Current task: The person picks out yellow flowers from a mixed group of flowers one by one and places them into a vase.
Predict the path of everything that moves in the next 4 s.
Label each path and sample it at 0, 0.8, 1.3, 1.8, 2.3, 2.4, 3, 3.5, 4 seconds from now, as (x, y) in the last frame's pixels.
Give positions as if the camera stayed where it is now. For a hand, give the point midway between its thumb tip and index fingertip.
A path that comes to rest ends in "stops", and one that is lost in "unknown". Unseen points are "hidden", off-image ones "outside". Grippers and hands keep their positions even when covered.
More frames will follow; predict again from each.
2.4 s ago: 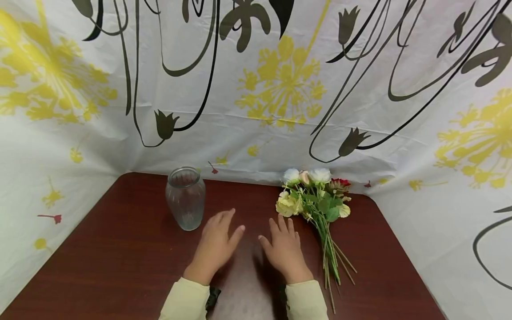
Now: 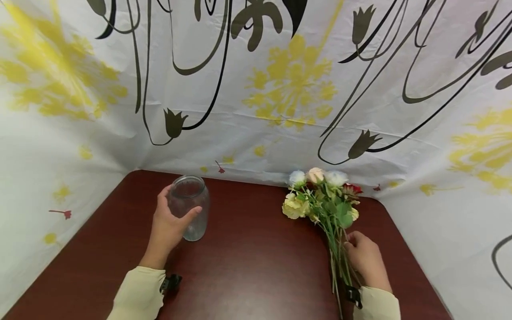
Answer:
peach rose: (334, 218) (380, 216) (381, 238) stops
dark red flower with broad leaves: (342, 218) (342, 218) (342, 218) (342, 218) (342, 222) (342, 222) (342, 222) (344, 221) (352, 220)
right hand: (351, 242) (393, 244) (394, 255) (356, 239) (342, 250) (344, 251) (345, 256) (351, 247) (363, 247)

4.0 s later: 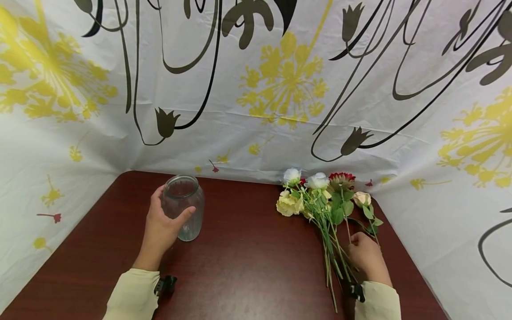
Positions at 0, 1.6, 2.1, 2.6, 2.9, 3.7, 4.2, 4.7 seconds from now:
dark red flower with broad leaves: (346, 216) (388, 225) (388, 230) (388, 235) stops
white rose: (328, 219) (328, 219) (328, 219) (328, 219) (328, 219) (333, 223) (338, 220) (365, 218)
right hand: (357, 242) (406, 257) unknown

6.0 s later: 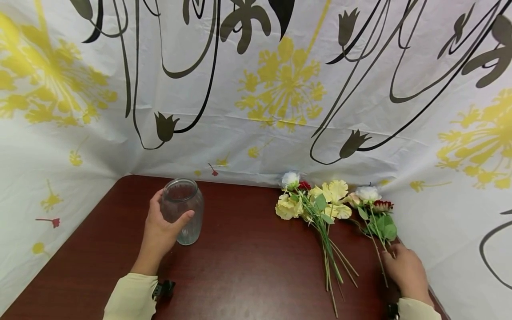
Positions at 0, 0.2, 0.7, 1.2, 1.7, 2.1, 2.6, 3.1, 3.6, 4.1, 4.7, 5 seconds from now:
grassy sprig with tiny white blossoms: (322, 227) (322, 227) (322, 227) (324, 228) (330, 221) (330, 219) (335, 216) (374, 214) (391, 231) (382, 236) stops
right hand: (391, 250) (368, 244) (335, 258) (340, 259) (348, 253) (348, 248) (352, 245) (390, 239) (413, 258) (395, 254) (340, 257) (339, 259)

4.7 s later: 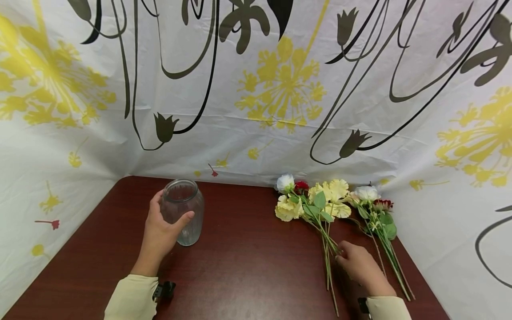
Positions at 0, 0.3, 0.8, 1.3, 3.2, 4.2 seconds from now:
pale blue-white rose: (315, 219) (316, 218) (317, 217) (336, 200) (392, 223) (392, 225)
right hand: (341, 257) (340, 258) (342, 256) (360, 247) (387, 252) (337, 264)

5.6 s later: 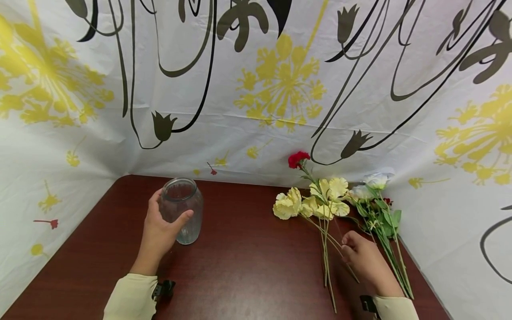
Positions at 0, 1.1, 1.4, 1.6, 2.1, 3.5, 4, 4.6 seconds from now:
red carnation: (322, 197) (417, 197) (406, 208) (405, 209) stops
right hand: (348, 248) (425, 252) (427, 260) (421, 260) (411, 249) (330, 249) (332, 254) (336, 248)

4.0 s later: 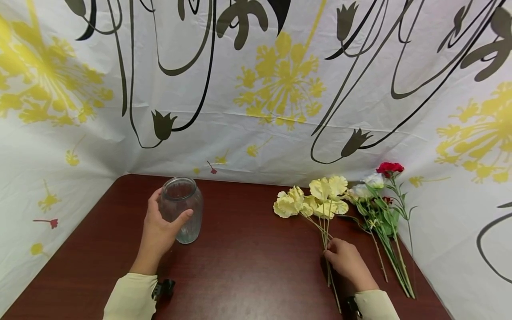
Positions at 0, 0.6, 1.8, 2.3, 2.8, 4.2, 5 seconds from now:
clear glass vase: hidden (182, 210) (182, 209) (183, 210) (188, 212) (207, 221) (215, 227)
yellow flower: (329, 211) (327, 209) (327, 205) (330, 190) (336, 178) (327, 166) (307, 176)
right hand: (331, 253) (336, 247) (333, 218) (335, 205) (333, 200) (315, 173) (294, 179)

